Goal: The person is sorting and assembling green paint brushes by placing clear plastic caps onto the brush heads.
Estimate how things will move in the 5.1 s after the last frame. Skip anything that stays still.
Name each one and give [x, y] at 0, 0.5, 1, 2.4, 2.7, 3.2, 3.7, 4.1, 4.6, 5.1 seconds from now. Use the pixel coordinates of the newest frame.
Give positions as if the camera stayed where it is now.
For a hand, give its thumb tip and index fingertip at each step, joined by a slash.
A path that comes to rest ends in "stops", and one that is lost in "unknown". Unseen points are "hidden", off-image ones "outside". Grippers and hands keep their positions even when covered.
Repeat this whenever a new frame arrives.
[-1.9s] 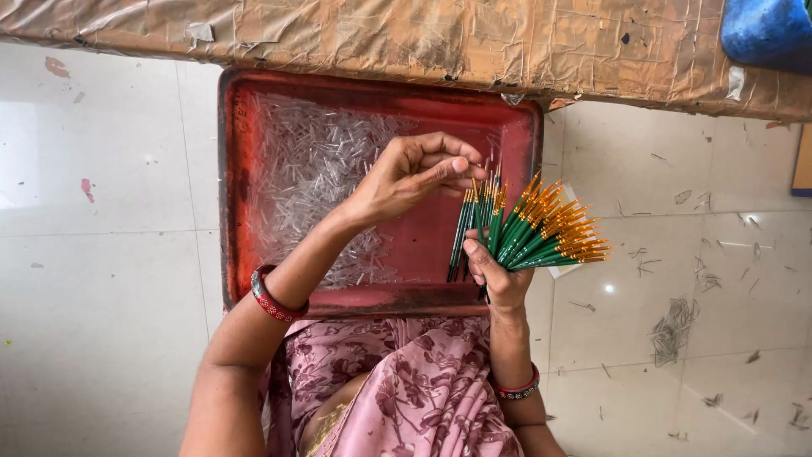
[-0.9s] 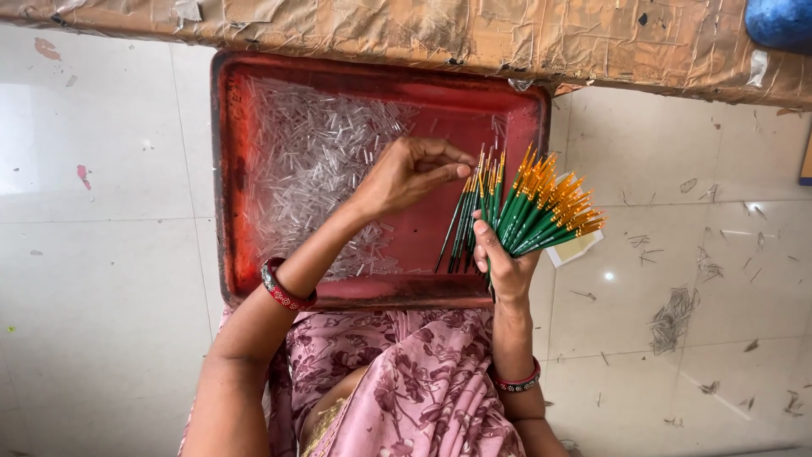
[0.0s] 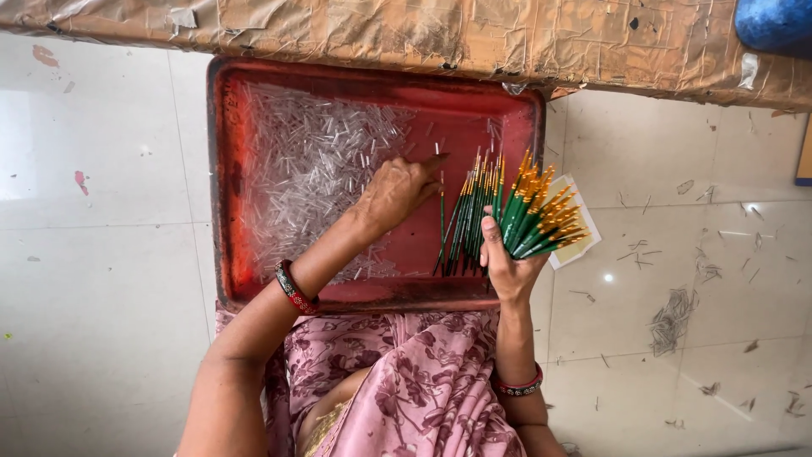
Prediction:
bunch of green paint brushes: [530, 222] [535, 234] [489, 221] [521, 211] [524, 214] [527, 237] [507, 219] [526, 232] [508, 236] [521, 221]
thin green paint brush: hidden hidden hidden hidden hidden [472, 221] [426, 233] [434, 244] stops
left hand: [440, 185]/[442, 155] [466, 164]/[481, 162] [456, 160]/[448, 167] [380, 180]/[368, 179] [423, 190]/[429, 179] [453, 170]/[469, 163] [433, 180]/[434, 156] [451, 165]/[470, 155] [456, 169]/[457, 168] [445, 189]/[448, 178]
right hand: [490, 219]/[495, 216] [473, 240]/[476, 231] [462, 217]/[467, 215] [480, 219]/[479, 216] [477, 221]/[475, 212] [469, 241]/[473, 234] [472, 222]/[475, 235] [469, 241]/[471, 232] [461, 238]/[465, 230] [477, 227]/[481, 221]

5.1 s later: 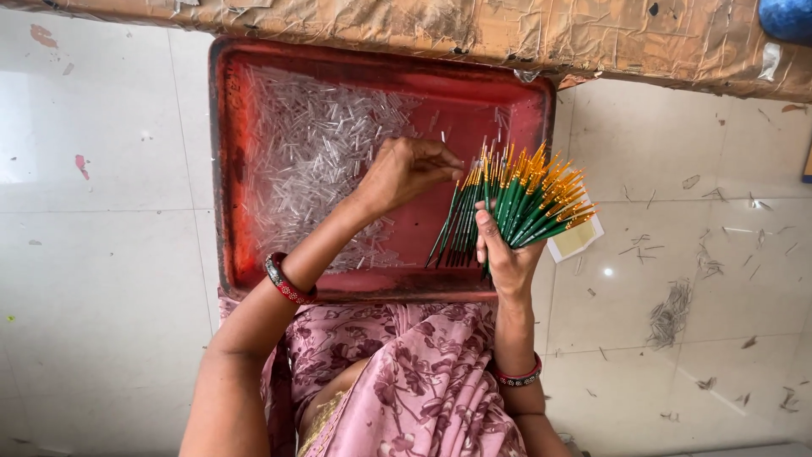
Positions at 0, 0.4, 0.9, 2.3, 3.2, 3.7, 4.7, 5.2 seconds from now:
bunch of green paint brushes: [529, 207] [531, 222] [504, 203] [504, 195] [462, 202] [504, 195] [503, 209] [529, 206]
thin green paint brush: hidden [480, 212] [434, 214] hidden hidden hidden hidden hidden
thin green paint brush: hidden hidden hidden hidden hidden hidden [464, 200] [447, 220]
left hand: [453, 173]/[456, 162] [463, 145]/[481, 141] [446, 165]/[446, 141] [390, 192]/[354, 185] [363, 143]/[363, 146] [393, 154]/[399, 144] [452, 161]/[459, 156] [452, 160]/[470, 147]
right hand: [484, 212]/[488, 207] [473, 227]/[477, 219] [469, 207]/[481, 205] [489, 195]/[498, 199] [453, 224]/[450, 211] [473, 202]/[471, 210] [459, 212]/[461, 221] [478, 212]/[480, 205]

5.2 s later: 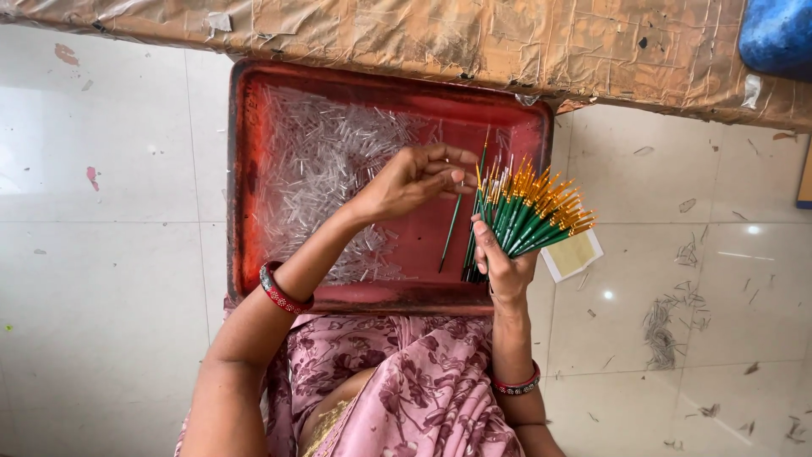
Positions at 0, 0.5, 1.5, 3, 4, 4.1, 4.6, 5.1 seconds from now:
bunch of green paint brushes: [529, 220] [525, 231] [528, 227] [531, 233] [511, 215] [512, 215] [502, 221] [481, 219]
left hand: [457, 174]/[474, 162] [467, 172]/[479, 167] [462, 166]/[476, 161] [462, 156]/[476, 153] [373, 153]/[374, 163] [383, 156]/[383, 165] [415, 164]/[417, 182] [410, 164]/[395, 169]
right hand: [480, 224]/[482, 218] [469, 233]/[472, 226] [471, 232]/[473, 227] [475, 232]/[480, 225] [480, 214]/[486, 223] [480, 216]/[484, 223] [470, 231]/[462, 233] [463, 235]/[463, 223]

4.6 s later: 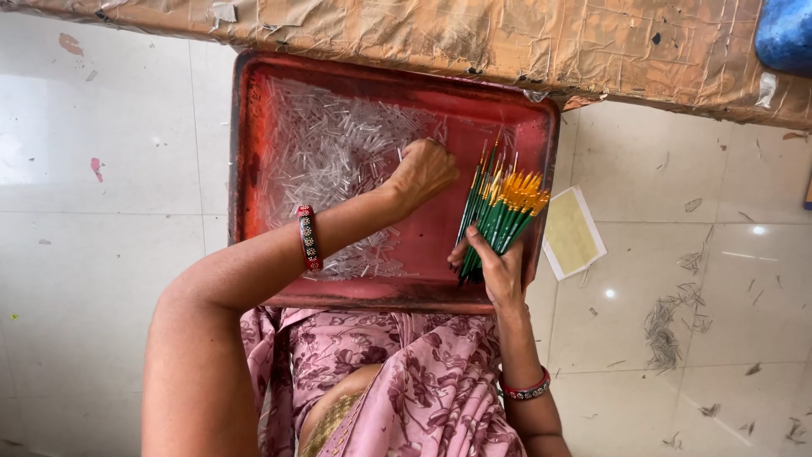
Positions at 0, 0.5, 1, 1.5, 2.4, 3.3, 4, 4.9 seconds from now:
bunch of green paint brushes: [506, 218] [484, 216] [537, 220] [538, 238] [528, 219] [510, 223] [531, 228] [528, 216]
thin green paint brush: hidden hidden hidden hidden hidden [473, 201] [442, 219] hidden
left hand: [419, 159]/[420, 177] [413, 159]/[398, 164] [466, 172]/[476, 157] [463, 142]/[475, 138] [468, 182]/[478, 160] [464, 168]/[475, 152] [462, 166]/[479, 162] [452, 188]/[446, 172]
right hand: [473, 227]/[465, 230] [466, 232]/[466, 219] [487, 222]/[483, 221] [480, 239]/[484, 237] [486, 223]/[486, 218] [471, 221]/[480, 223] [479, 230]/[477, 224] [493, 215]/[495, 206]

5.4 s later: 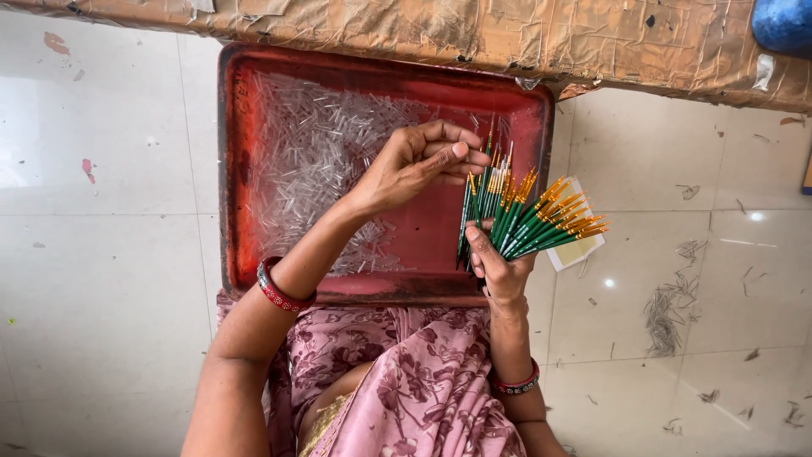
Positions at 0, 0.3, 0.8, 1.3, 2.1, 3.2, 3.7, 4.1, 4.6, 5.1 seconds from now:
bunch of green paint brushes: [530, 225] [516, 226] [501, 207] [508, 209] [508, 217] [532, 230] [518, 213] [531, 225] [529, 224] [532, 212]
thin green paint brush: hidden hidden hidden hidden hidden [478, 212] [445, 214] hidden hidden hidden
left hand: [458, 146]/[476, 142] [468, 171]/[464, 174] [419, 118]/[420, 112] [415, 133]/[419, 132] [422, 139]/[447, 123] [458, 142]/[474, 138] [442, 167]/[443, 140] [464, 159]/[478, 156] [468, 168]/[476, 164] [452, 181]/[452, 168]
right hand: [476, 230]/[481, 225] [464, 226]/[467, 219] [480, 208]/[483, 217] [479, 212]/[485, 218] [474, 230]/[468, 236] [476, 233]/[484, 226] [483, 211]/[491, 199] [477, 225]/[483, 219] [475, 226]/[483, 217] [488, 213]/[490, 210]

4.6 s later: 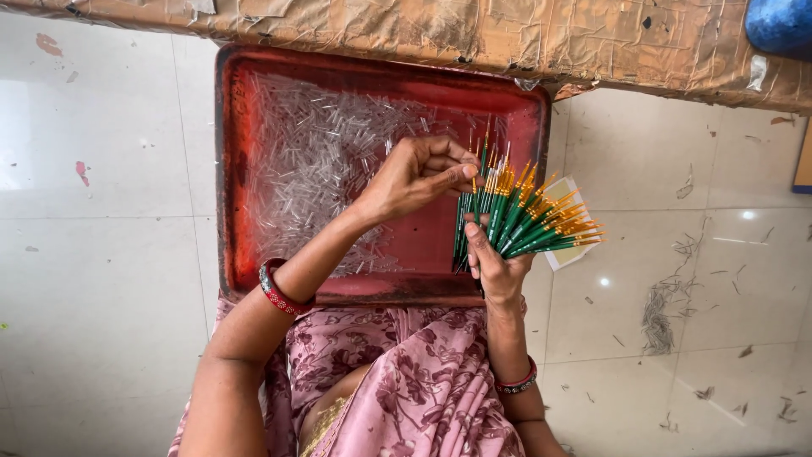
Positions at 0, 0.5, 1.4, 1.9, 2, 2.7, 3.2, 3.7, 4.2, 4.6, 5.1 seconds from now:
bunch of green paint brushes: [528, 223] [530, 212] [481, 213] [495, 216] [482, 224] [494, 216] [535, 205] [533, 213] [536, 230] [532, 237] [508, 240]
left hand: [466, 169]/[475, 164] [450, 182]/[450, 169] [433, 156]/[424, 123] [349, 117]/[354, 109] [363, 111]/[369, 103] [369, 134]/[375, 142] [368, 135]/[372, 142] [448, 165]/[454, 158] [452, 159]/[463, 154] [459, 147]/[470, 148] [453, 163]/[452, 158]
right hand: [474, 226]/[482, 217] [487, 213]/[488, 210] [476, 216]/[482, 233] [463, 222]/[462, 226] [453, 234]/[448, 239] [464, 229]/[456, 236] [503, 209]/[503, 194] [484, 222]/[480, 222] [477, 233]/[476, 237] [474, 240]/[480, 238] [462, 229]/[456, 235]

